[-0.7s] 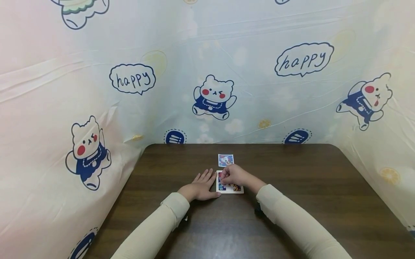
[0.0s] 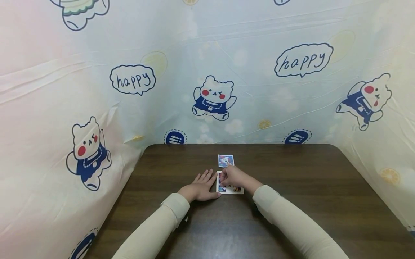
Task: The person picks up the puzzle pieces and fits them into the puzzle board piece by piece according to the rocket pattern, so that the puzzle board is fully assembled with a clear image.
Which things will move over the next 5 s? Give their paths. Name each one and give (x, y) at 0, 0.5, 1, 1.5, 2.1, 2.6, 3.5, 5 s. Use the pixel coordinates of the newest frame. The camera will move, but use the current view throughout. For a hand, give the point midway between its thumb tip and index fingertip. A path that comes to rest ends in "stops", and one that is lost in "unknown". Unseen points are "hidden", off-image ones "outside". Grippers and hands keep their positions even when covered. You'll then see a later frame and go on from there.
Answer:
right hand: (215, 184) (216, 184) (216, 184) (215, 183) (226, 179) (243, 182) (261, 190) (255, 188)

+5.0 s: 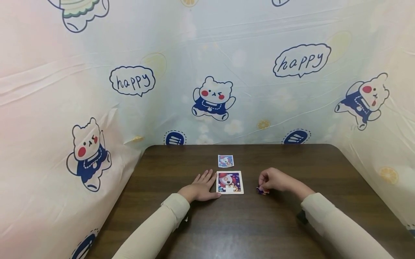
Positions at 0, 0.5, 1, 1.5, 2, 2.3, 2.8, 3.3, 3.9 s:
purple and orange jigsaw puzzle piece: (263, 191) (250, 186) (239, 185) (230, 186) stops
right hand: (255, 188) (242, 183) (230, 182) (223, 183) stops

